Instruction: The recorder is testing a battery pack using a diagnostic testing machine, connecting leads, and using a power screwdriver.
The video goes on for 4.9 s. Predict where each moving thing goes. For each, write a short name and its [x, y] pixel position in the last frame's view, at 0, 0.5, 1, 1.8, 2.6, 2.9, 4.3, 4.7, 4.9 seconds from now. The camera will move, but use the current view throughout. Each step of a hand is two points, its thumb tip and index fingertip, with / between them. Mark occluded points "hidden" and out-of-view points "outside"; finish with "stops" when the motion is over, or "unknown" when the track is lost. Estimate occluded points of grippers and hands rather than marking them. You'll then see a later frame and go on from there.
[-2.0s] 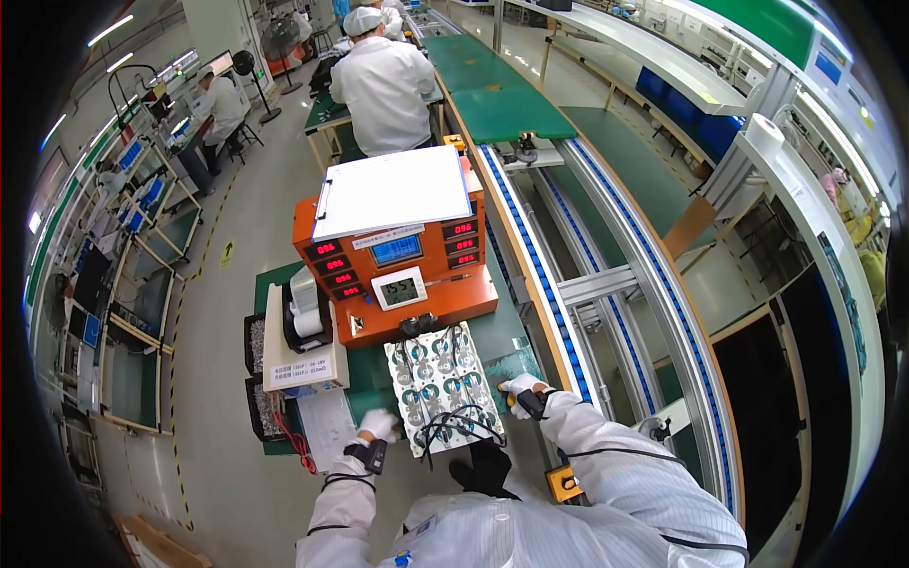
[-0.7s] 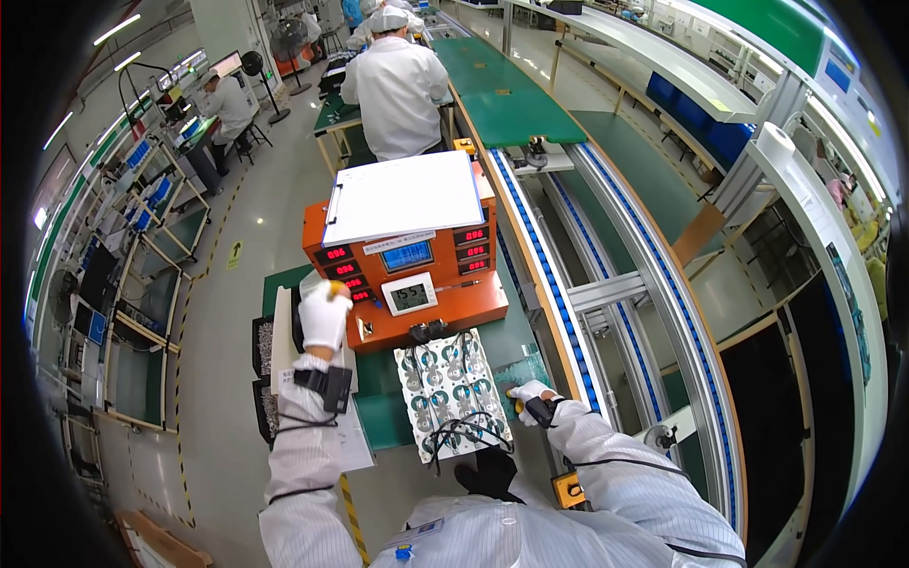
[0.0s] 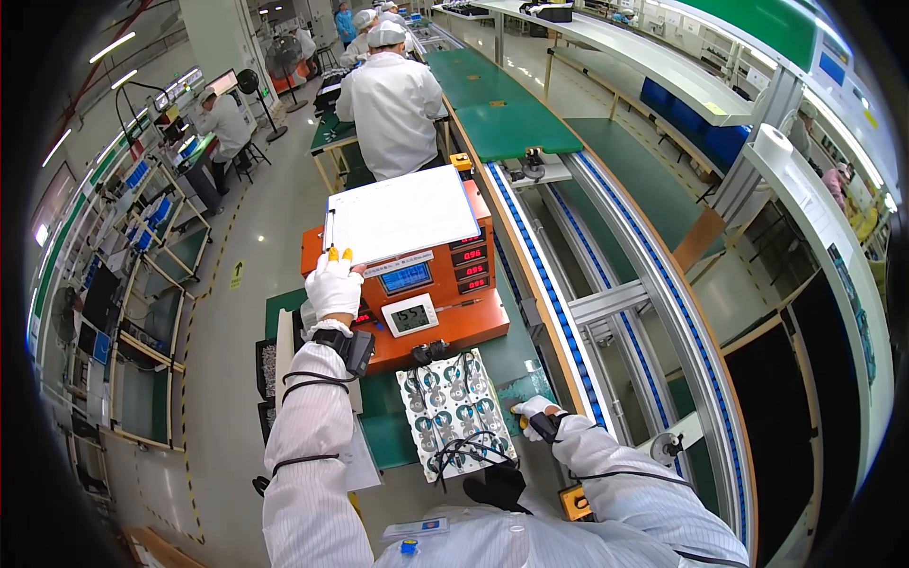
left hand: [360, 268]/[345, 253] [360, 311]/[343, 287] [412, 461]/[405, 451] [414, 463]/[414, 445] [417, 459]/[418, 446] [420, 463]/[418, 447] [413, 441]/[420, 447] [414, 442]/[418, 446] [417, 452]/[419, 447]

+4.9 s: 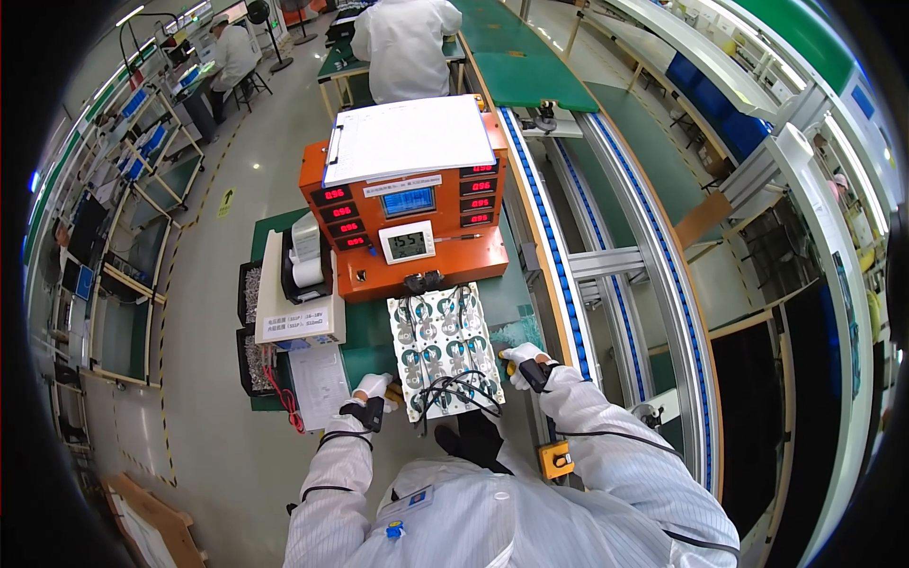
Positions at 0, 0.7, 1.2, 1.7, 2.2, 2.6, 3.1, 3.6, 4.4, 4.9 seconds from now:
left hand: [396, 391]/[398, 386] [382, 294]/[377, 288] [406, 297]/[405, 285] stops
right hand: [503, 350]/[511, 370] [492, 283]/[494, 282] [440, 289]/[434, 280] stops

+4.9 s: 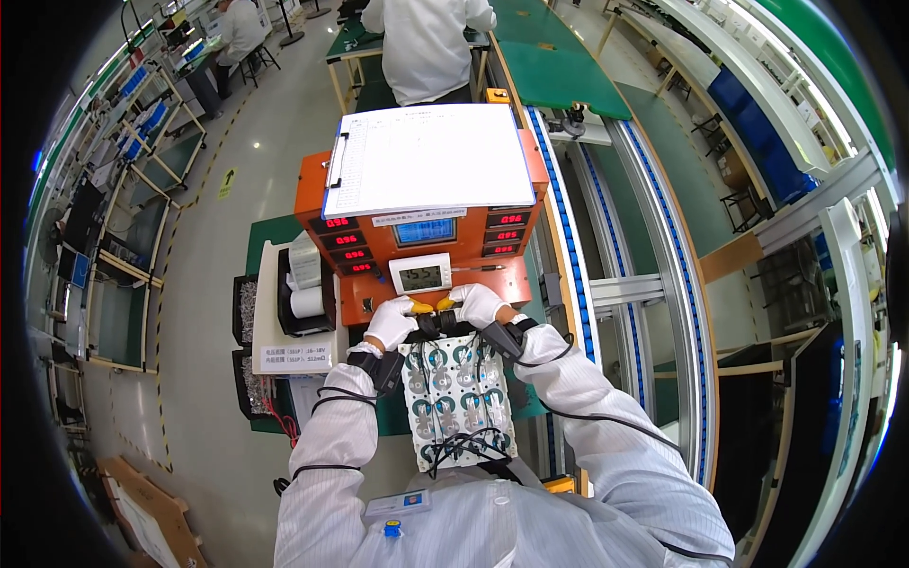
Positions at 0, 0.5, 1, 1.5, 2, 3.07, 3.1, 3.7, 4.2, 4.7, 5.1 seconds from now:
battery pack with black leads: [457, 400] [457, 400] [457, 400] [457, 400] [457, 400] [457, 400] [457, 400] [457, 400] [457, 400] [457, 405] [434, 410]
left hand: [415, 323]/[421, 309] [414, 322]/[423, 308] [415, 323]/[423, 309] [417, 322]/[421, 307] [419, 321]/[424, 306] [418, 329]/[418, 312] [417, 328]/[416, 312] [429, 327]/[427, 315] [409, 400]/[391, 389] [449, 459]/[457, 457] [378, 386]/[395, 389]
right hand: [446, 318]/[441, 307] [447, 316]/[442, 307] [447, 318]/[441, 306] [448, 316]/[443, 306] [452, 315]/[445, 306] [449, 319]/[442, 309] [448, 320]/[441, 309] [455, 321]/[446, 297] [450, 343]/[444, 320] [454, 345]/[452, 328] [499, 362]/[502, 361]

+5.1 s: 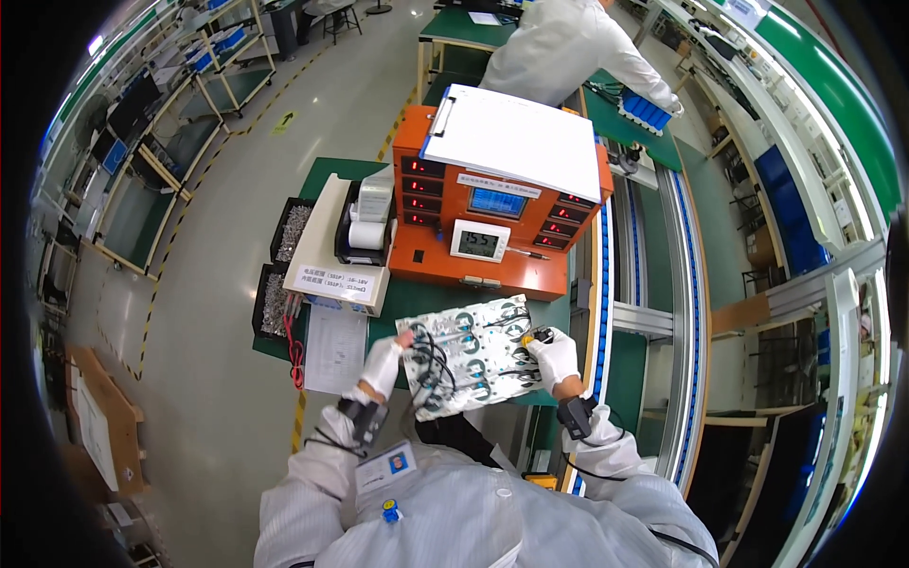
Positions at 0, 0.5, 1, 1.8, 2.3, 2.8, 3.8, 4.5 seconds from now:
battery pack with black leads: [470, 355] [455, 356] [455, 356] [463, 353] [483, 354] [483, 341] stops
left hand: [406, 333]/[419, 342] [399, 409]/[391, 378] [488, 456]/[508, 442] [402, 387]/[411, 405] [438, 266]/[427, 301] [430, 326]/[423, 328] [451, 432]/[452, 432] [396, 428]/[382, 420]
right hand: [524, 340]/[527, 340] [552, 324]/[587, 305] [495, 310]/[511, 274] [503, 293]/[514, 310] [534, 402]/[528, 406] [487, 417]/[484, 411] [494, 448]/[494, 444] [500, 364]/[505, 346]

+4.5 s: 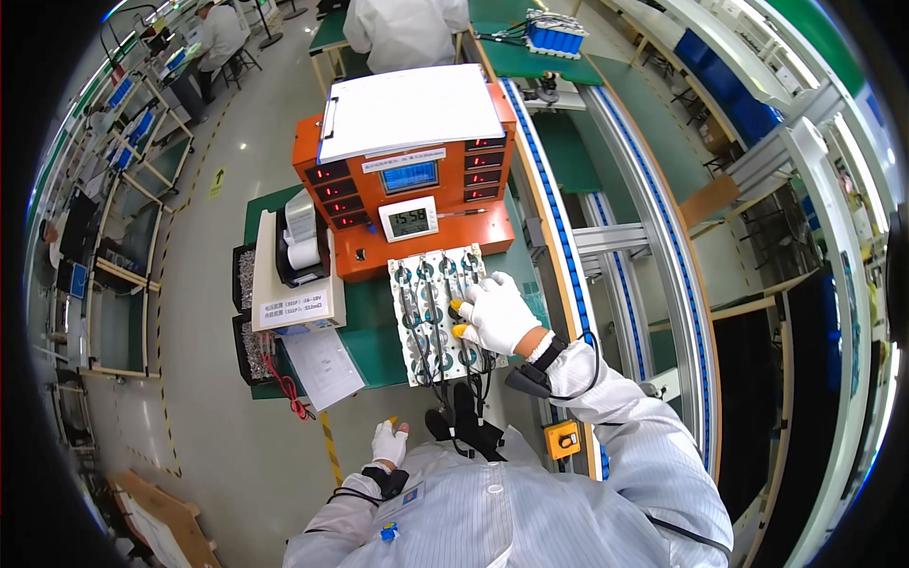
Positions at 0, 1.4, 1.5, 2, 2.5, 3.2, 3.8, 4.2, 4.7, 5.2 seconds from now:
white slotted cover plate: hidden hidden hidden hidden hidden [509, 352] [442, 437] [589, 371] [551, 356] [525, 363]
left hand: [408, 425]/[394, 422] [406, 482]/[409, 483] [413, 481]/[417, 483] [405, 479]/[410, 482] [377, 474]/[381, 476] [360, 464]/[364, 462] [382, 475]/[390, 469] [508, 471]/[514, 456] [446, 395]/[430, 394] [436, 404]/[420, 410]
right hand: [468, 329]/[467, 311] [425, 348]/[435, 343] [407, 334]/[416, 329] [341, 352]/[346, 344] [377, 364]/[382, 356] [398, 401]/[403, 394] [450, 425]/[450, 397] [573, 376]/[566, 382] [546, 351]/[532, 350] [538, 342]/[525, 338]

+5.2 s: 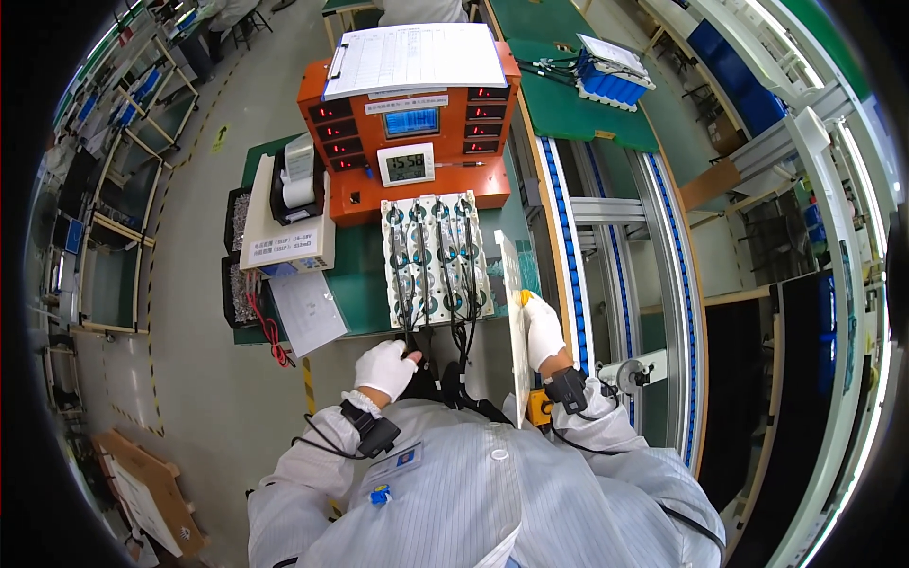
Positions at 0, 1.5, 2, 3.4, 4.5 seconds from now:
white slotted cover plate: [513, 327] [436, 260] [436, 255] stops
left hand: [418, 355]/[401, 360] [403, 255]/[391, 249] [416, 282]/[396, 246] [257, 298]/[255, 296] [448, 312]/[438, 306]
right hand: [527, 298]/[514, 293] [462, 239]/[485, 213] [487, 266]/[504, 233] [861, 318]/[876, 287] [541, 260]/[544, 227]

